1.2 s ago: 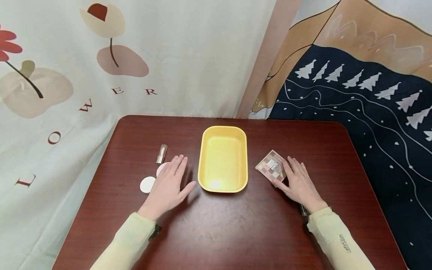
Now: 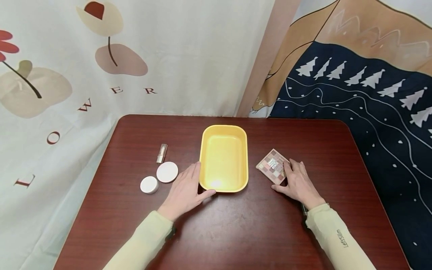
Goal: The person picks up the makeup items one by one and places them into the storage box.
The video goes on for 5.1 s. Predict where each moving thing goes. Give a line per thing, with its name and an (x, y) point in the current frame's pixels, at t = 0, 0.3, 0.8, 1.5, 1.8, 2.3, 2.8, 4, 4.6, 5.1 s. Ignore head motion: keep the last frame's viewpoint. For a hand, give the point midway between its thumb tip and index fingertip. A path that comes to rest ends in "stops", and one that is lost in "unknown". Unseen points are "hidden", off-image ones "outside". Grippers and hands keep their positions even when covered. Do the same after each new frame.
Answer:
square eyeshadow palette: (273, 167) (273, 167) (274, 167) (273, 165) (272, 163) (265, 159) (258, 156) (237, 154) (229, 152) (224, 150)
right hand: (274, 174) (275, 174) (274, 174) (274, 171) (274, 169) (267, 165) (259, 163) (239, 159) (230, 156) (225, 152)

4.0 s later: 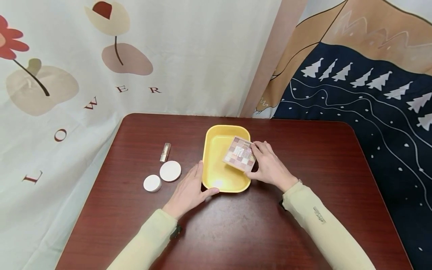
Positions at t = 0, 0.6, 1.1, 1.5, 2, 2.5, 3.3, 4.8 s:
square eyeshadow palette: (240, 154) (232, 152) (227, 150) (225, 150) (223, 151) (221, 152) (221, 150) (225, 150)
right hand: (243, 159) (234, 156) (229, 153) (226, 152) (224, 152) (223, 153) (223, 153) (276, 161)

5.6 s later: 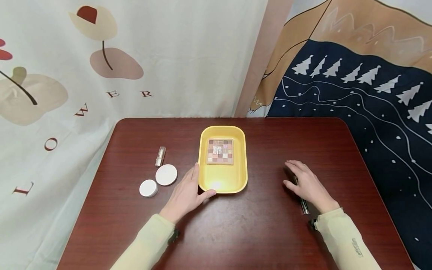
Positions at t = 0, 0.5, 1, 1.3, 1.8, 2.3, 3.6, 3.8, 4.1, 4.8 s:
slim black makeup pen: (301, 196) (301, 196) (301, 196) (301, 196) (301, 195) (301, 195) (288, 183) (284, 180) (280, 177) (271, 171)
right hand: (280, 172) (285, 180) (291, 186) (294, 189) (296, 194) (296, 197) (283, 185) (280, 182) (276, 180) (266, 173)

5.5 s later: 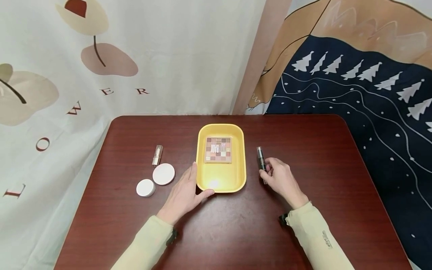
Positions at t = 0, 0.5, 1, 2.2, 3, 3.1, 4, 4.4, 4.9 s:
slim black makeup pen: (262, 165) (254, 161) (247, 158) (236, 153) stops
right hand: (257, 167) (249, 163) (241, 160) (229, 155) (226, 151) (226, 151) (224, 154) stops

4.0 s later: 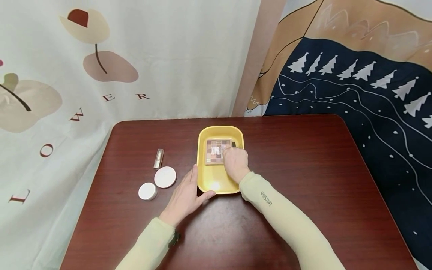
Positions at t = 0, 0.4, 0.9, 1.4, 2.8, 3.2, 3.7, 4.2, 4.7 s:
left hand: (198, 179) (198, 179) (198, 179) (198, 179) (198, 179) (198, 178) (198, 178) (197, 179) (182, 177)
right hand: (224, 156) (224, 157) (225, 157) (229, 158) (228, 176) stops

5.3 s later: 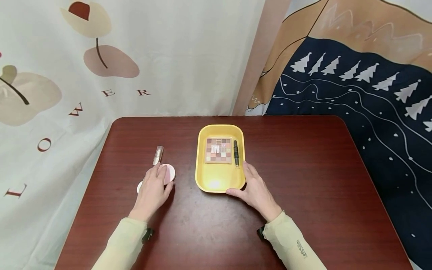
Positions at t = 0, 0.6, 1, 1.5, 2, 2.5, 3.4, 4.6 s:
larger round pinkish-white compact: (165, 174) (165, 174) (165, 174) (165, 174) (165, 175) (166, 175) (173, 172) (199, 173)
left hand: (162, 175) (162, 176) (162, 176) (163, 176) (162, 176) (162, 176) (170, 174) (196, 175)

